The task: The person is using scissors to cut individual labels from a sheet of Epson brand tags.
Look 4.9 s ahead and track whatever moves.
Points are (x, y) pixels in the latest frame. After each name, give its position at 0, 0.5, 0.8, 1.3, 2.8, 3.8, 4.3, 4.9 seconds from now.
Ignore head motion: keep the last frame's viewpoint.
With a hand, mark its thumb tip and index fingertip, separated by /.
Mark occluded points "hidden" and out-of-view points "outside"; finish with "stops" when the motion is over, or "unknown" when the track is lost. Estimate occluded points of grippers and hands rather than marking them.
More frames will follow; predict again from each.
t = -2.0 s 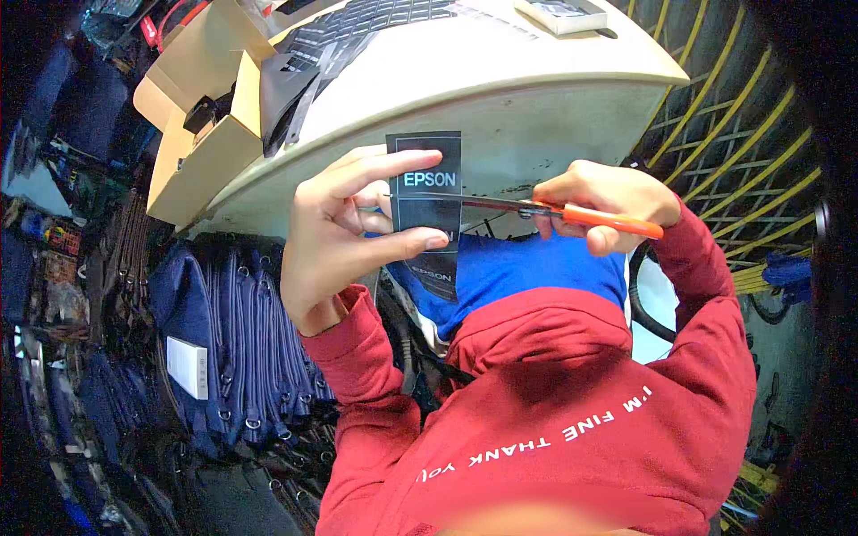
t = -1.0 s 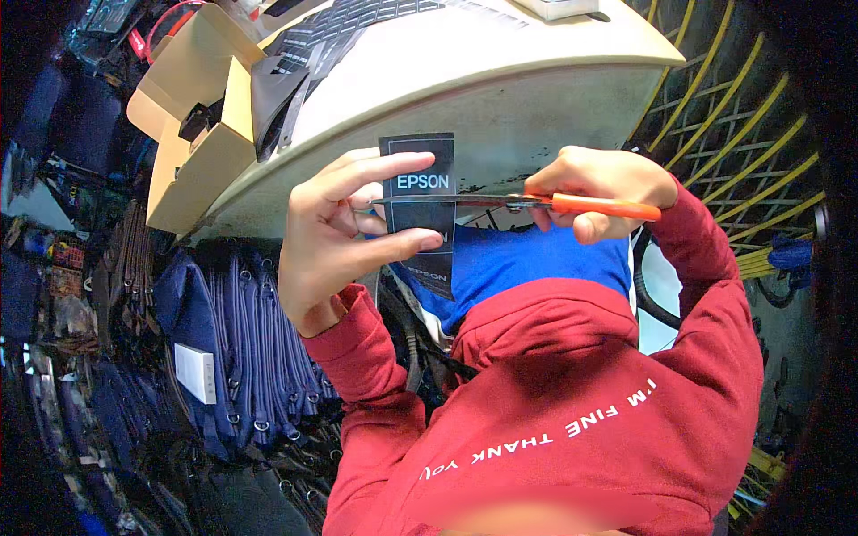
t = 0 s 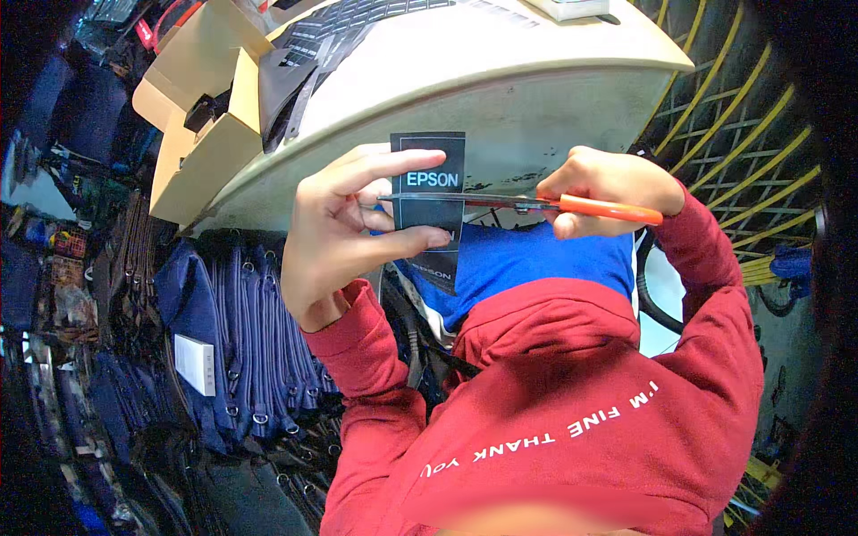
orange-handled scissors: (543, 204) (540, 204) (553, 189) (522, 98) (515, 69) (556, 196) stops
black Epson label strip: (429, 214) (427, 215) (418, 239) (476, 232) (470, 172) (397, 197) (445, 209) (454, 210)
single black Epson label: hidden hidden (412, 153) (484, 157) hidden hidden hidden hidden
left hand: (432, 239)/(437, 157) (434, 239)/(436, 158) (424, 229)/(420, 147) (477, 228)/(486, 155) (474, 187)/(463, 139) (401, 219)/(384, 136) (443, 228)/(444, 147) (451, 229)/(458, 151)
right hand: (550, 238)/(570, 217) (538, 239)/(576, 219) (567, 228)/(593, 203) (500, 149)/(500, 123) (488, 116)/(488, 101) (587, 245)/(562, 215) (589, 236)/(565, 218) (582, 231)/(566, 227)

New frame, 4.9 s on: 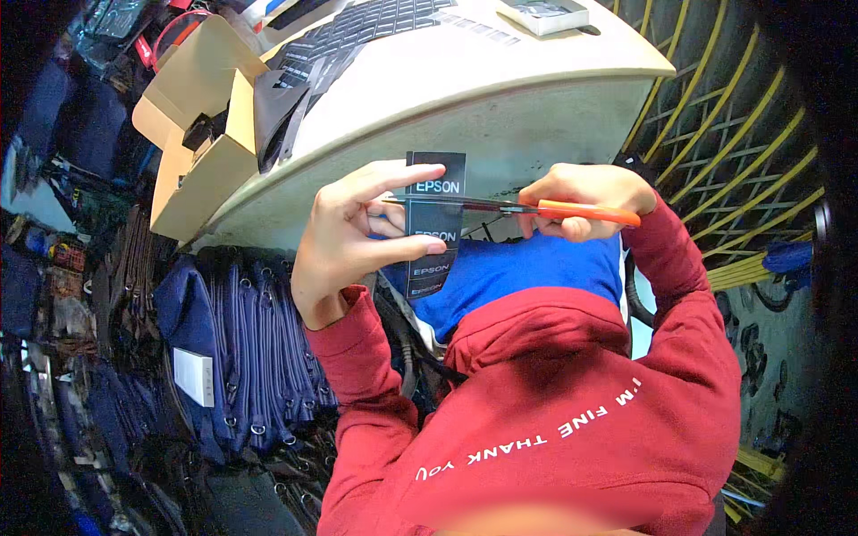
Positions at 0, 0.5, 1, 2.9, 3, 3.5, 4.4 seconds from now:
orange-handled scissors: (530, 209) (529, 209) (529, 212) outside (529, 27) (493, 102) (523, 214)
black Epson label strip: (434, 225) (434, 224) (433, 229) (444, 240) (440, 222) (456, 185) (379, 201)
left hand: (433, 243)/(436, 169) (433, 243)/(436, 169) (429, 255)/(430, 171) (446, 232)/(439, 155) (445, 216)/(423, 145) (473, 205)/(432, 123) (395, 219)/(370, 139)
right hand: (555, 239)/(545, 237) (544, 238)/(552, 237) (534, 237)/(560, 229) (547, 4)/(554, 5) (523, 48)/(526, 52) (466, 158)/(472, 143) (536, 257)/(521, 224)

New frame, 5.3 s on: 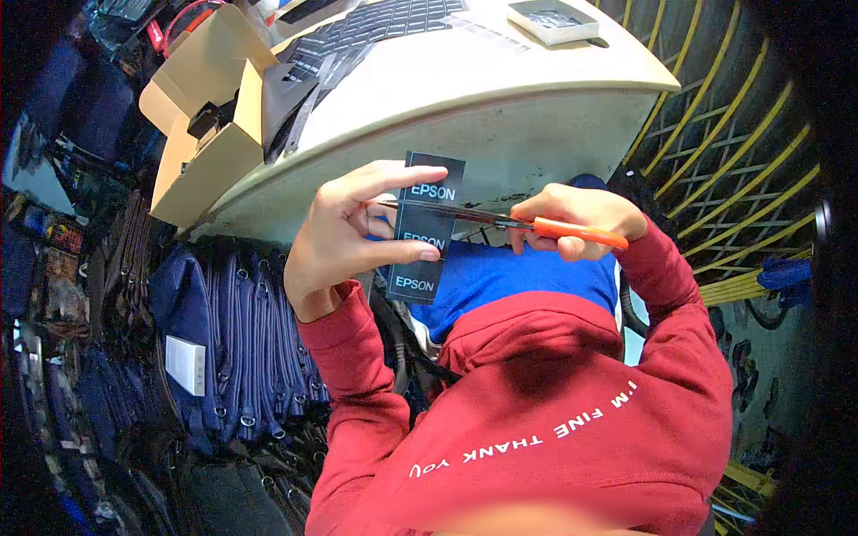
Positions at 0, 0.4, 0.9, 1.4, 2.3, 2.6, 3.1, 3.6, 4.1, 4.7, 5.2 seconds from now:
orange-handled scissors: (526, 225) (524, 224) (523, 228) (546, 185) outside (543, 22) (490, 128) (512, 148) (510, 208) (526, 227) (522, 230)
black Epson label strip: (424, 229) (423, 230) (423, 233) (403, 243) (474, 251) (443, 227) (456, 204) (423, 163) (388, 163) (419, 198) (428, 204)
left hand: (432, 253)/(440, 172) (429, 257)/(439, 172) (427, 257)/(437, 174) (415, 239)/(418, 157) (460, 253)/(477, 187) (453, 222)/(439, 155) (466, 211)/(437, 141) (434, 199)/(426, 141) (399, 200)/(381, 134) (420, 234)/(422, 165) (424, 240)/(432, 174)
right hand: (557, 257)/(534, 252) (535, 257)/(541, 249) (519, 250)/(547, 245) (539, 212)/(551, 218) (561, 2)/(563, 2) (533, 36)/(541, 42) (467, 165)/(466, 156) (500, 183)/(496, 174) (509, 257)/(507, 221) (531, 255)/(518, 254) (530, 257)/(521, 258)

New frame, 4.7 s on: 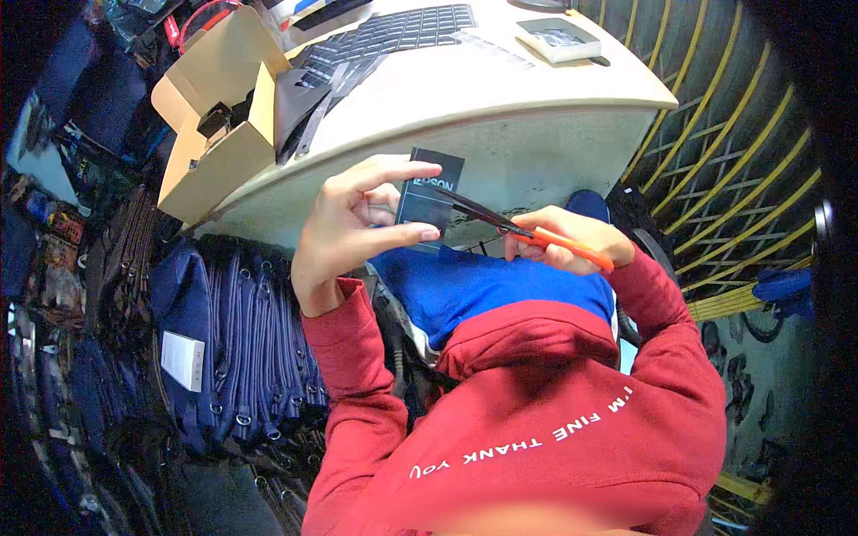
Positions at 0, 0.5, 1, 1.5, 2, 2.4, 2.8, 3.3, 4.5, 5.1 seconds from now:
orange-handled scissors: (528, 233) (524, 236) (523, 237) (520, 236) (516, 239) (519, 236) (540, 180) (509, 170) (502, 42) (494, 92)
black Epson label strip: (429, 201) (437, 207) (442, 209) (442, 211) (443, 211) (425, 228) (449, 219) (469, 212) hidden hidden
single black Epson label: hidden hidden hidden hidden hidden (440, 181) (465, 183) (476, 200) hidden hidden
left hand: (429, 235)/(433, 170) (432, 242)/(443, 179) (437, 247)/(447, 183) (438, 248)/(449, 184) (436, 249)/(450, 187) (430, 241)/(438, 177) (451, 237)/(460, 183) (474, 221)/(474, 193) (470, 216)/(466, 145) (478, 217)/(480, 171)
right hand: (533, 258)/(520, 260) (532, 260)/(523, 264) (528, 260)/(525, 265) (519, 255)/(540, 258) (512, 256)/(540, 260) (517, 261)/(542, 261) (525, 208)/(522, 206) (486, 209)/(500, 211) (505, 58)/(518, 52) (494, 109)/(515, 98)

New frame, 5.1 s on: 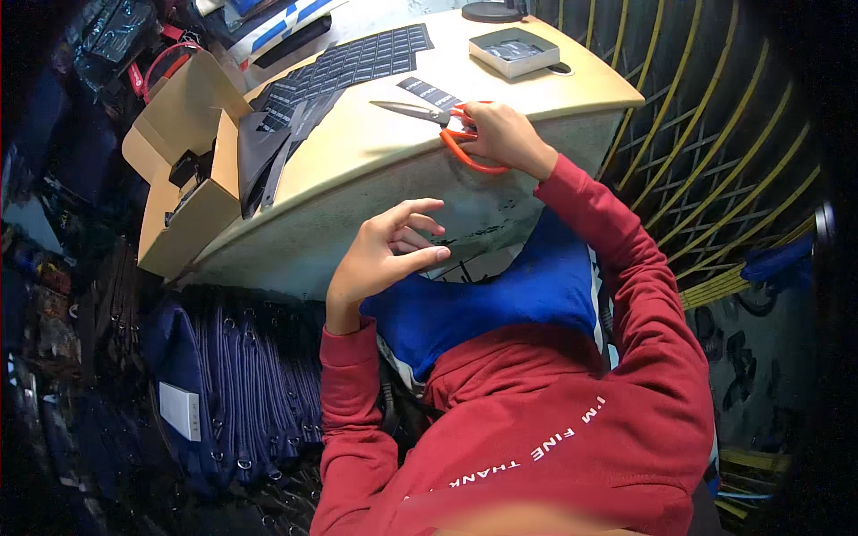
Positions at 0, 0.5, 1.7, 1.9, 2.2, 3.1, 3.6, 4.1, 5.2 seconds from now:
orange-handled scissors: (449, 119) (431, 143) (483, 164) (477, 172) (466, 181) (461, 235) (510, 260) (501, 274) (494, 275)
black Epson label strip: (432, 95) (446, 108) (482, 154) (479, 171) (469, 153) (264, 292) (224, 392) (265, 468) (274, 459)
left hand: (441, 256)/(440, 207) (448, 177)/(457, 176) (472, 241)/(471, 250) (473, 261)/(471, 252) (449, 233)/(422, 173) (367, 240)/(324, 194) (367, 274)/(330, 211) (399, 310)/(384, 234) (399, 317)/(390, 239)
right hand: (451, 137)/(472, 122) (444, 159)/(453, 136) (459, 183)/(464, 179) (455, 193)/(456, 187) (444, 205)/(447, 195) (451, 294)/(445, 239) (531, 304)/(509, 273) (520, 317)/(515, 294) (497, 309)/(525, 284)

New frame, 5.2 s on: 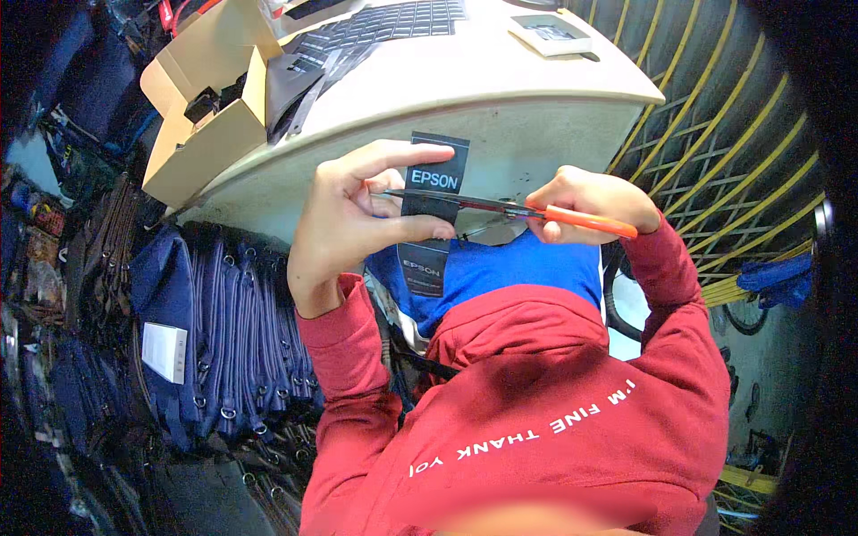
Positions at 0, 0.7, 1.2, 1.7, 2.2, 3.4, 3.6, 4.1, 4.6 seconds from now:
orange-handled scissors: (531, 212) (570, 189) (534, 94) (570, 16) (480, 136) (517, 217) (529, 230) stops
black Epson label strip: (430, 213) (419, 241) (454, 242) (446, 243) (447, 195) (392, 180) (402, 193) (430, 216) (433, 216)
single black Epson label: hidden (434, 158) (501, 132) hidden hidden hidden hidden hidden hidden
left hand: (438, 238)/(442, 154) (439, 230)/(440, 154) (469, 239)/(480, 175) (459, 234)/(463, 173) (453, 175)/(433, 117) (402, 187)/(382, 115) (408, 210)/(399, 135) (430, 241)/(440, 167) (430, 245)/(444, 169)
right hand: (536, 240)/(555, 229) (552, 223)/(550, 207) (523, 123)/(518, 118) (565, 21)/(570, 26) (471, 179)/(465, 164) (516, 263)/(499, 209) (535, 264)/(511, 239) (542, 255)/(526, 259) (541, 258)/(535, 261)

